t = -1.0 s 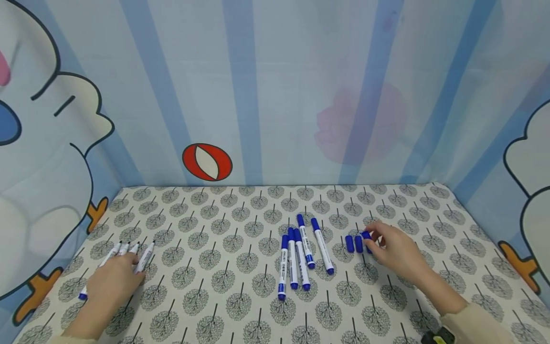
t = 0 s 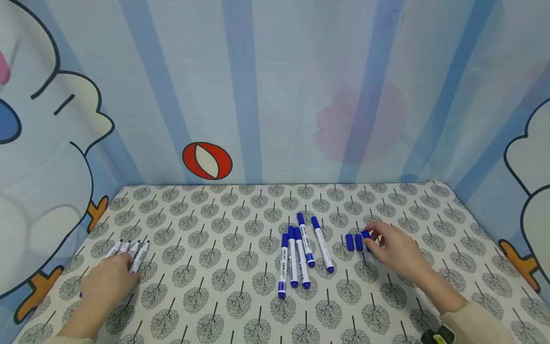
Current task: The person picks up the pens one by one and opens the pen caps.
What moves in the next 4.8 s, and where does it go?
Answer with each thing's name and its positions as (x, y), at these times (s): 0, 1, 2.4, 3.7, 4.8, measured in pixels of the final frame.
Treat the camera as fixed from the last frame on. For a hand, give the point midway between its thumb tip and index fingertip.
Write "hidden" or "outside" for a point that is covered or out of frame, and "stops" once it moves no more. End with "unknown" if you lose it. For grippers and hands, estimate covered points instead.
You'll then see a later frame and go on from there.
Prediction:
blue pen cap: (365, 234) (364, 235) (375, 231) (378, 239) (380, 242)
left hand: (146, 266) (146, 266) (186, 246) (228, 247) (244, 248)
right hand: (357, 231) (356, 232) (366, 226) (369, 234) (372, 232)

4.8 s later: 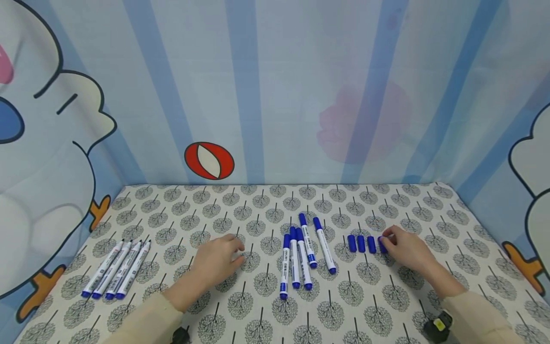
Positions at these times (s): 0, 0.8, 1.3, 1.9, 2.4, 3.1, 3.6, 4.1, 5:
white marker pen: (284, 268) (284, 268) (284, 268) (284, 268) (284, 267) (276, 262) (273, 259) (267, 255) (268, 244)
left hand: (246, 248) (267, 246) (277, 248) (284, 252) (284, 260) (274, 261) (271, 258) (263, 255) (263, 242)
right hand: (374, 233) (375, 230) (368, 226) (356, 225) (349, 226) (346, 229) (344, 230) (344, 229) (334, 226)

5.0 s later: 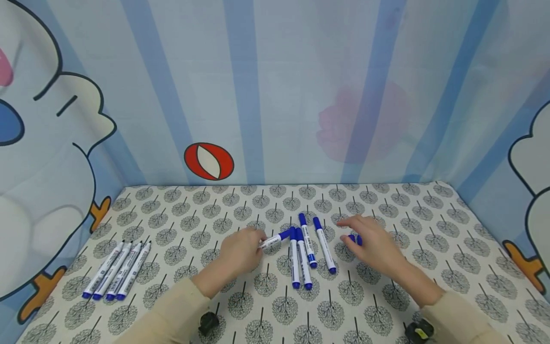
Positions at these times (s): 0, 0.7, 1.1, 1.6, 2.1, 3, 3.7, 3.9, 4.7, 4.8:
white marker pen: (268, 244) (282, 237) (285, 240) (288, 243) (291, 243) (290, 245) (265, 240) (257, 241) (236, 239) (234, 239)
blue pen cap: (287, 233) (304, 233) (308, 239) (311, 242) (316, 243) (317, 244) (337, 239) (343, 237) (346, 235) (346, 234)
left hand: (263, 242) (276, 234) (278, 235) (282, 237) (285, 239) (284, 241) (264, 237) (254, 237) (235, 238) (233, 238)
right hand: (333, 226) (321, 228) (313, 231) (307, 235) (304, 238) (305, 240) (324, 236) (332, 234) (336, 230) (337, 229)

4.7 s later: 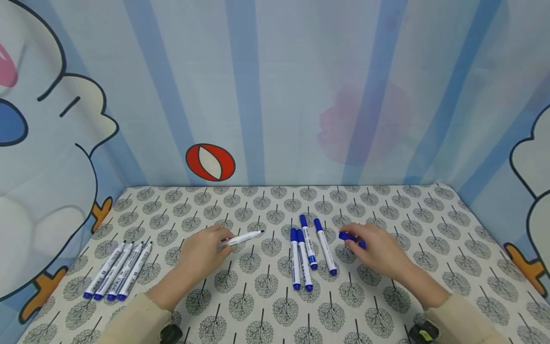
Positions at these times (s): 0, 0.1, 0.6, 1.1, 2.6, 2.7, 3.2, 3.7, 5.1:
white marker pen: (237, 240) (234, 240) (220, 241) (204, 245) (170, 253) (168, 254) (164, 260) (158, 261) (149, 266)
blue pen cap: (346, 236) (347, 235) (354, 236) (360, 239) (375, 234) stops
left hand: (236, 239) (233, 239) (221, 240) (209, 243) (178, 253) (176, 254) (171, 261) (165, 264) (159, 266)
right hand: (337, 231) (338, 231) (344, 233) (350, 235) (364, 230) stops

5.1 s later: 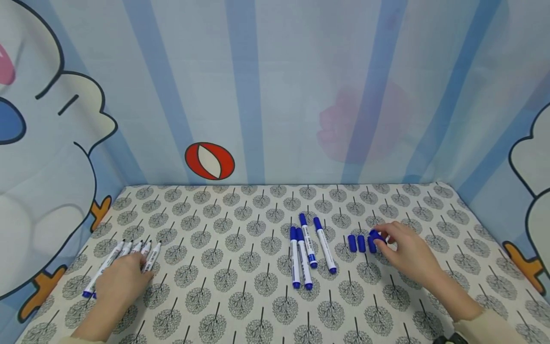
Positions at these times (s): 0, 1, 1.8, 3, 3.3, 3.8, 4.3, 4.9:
blue pen cap: (376, 235) (375, 237) (377, 237) (388, 232) (391, 232) (393, 235) (394, 238) (392, 240)
left hand: (158, 264) (155, 265) (157, 258) (199, 250) (210, 254) (227, 257) (240, 254) (259, 248)
right hand: (367, 231) (366, 233) (366, 232) (378, 228) (380, 229) (382, 232) stops

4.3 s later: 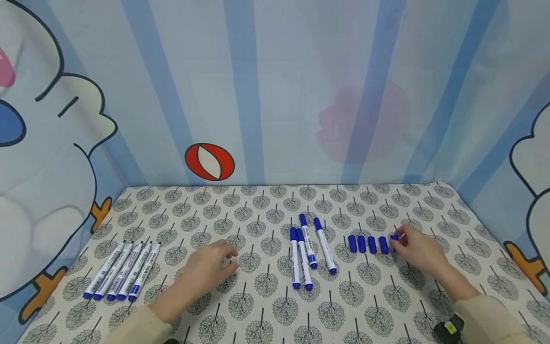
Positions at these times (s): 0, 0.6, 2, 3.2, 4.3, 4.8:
white marker pen with blue cap: (295, 259) (295, 259) (295, 259) (295, 259) (284, 253) (278, 249)
left hand: (240, 254) (259, 249) (282, 245) (293, 246) (282, 254) (275, 250)
right hand: (384, 235) (383, 235) (381, 223) (358, 222) (349, 229) (348, 229)

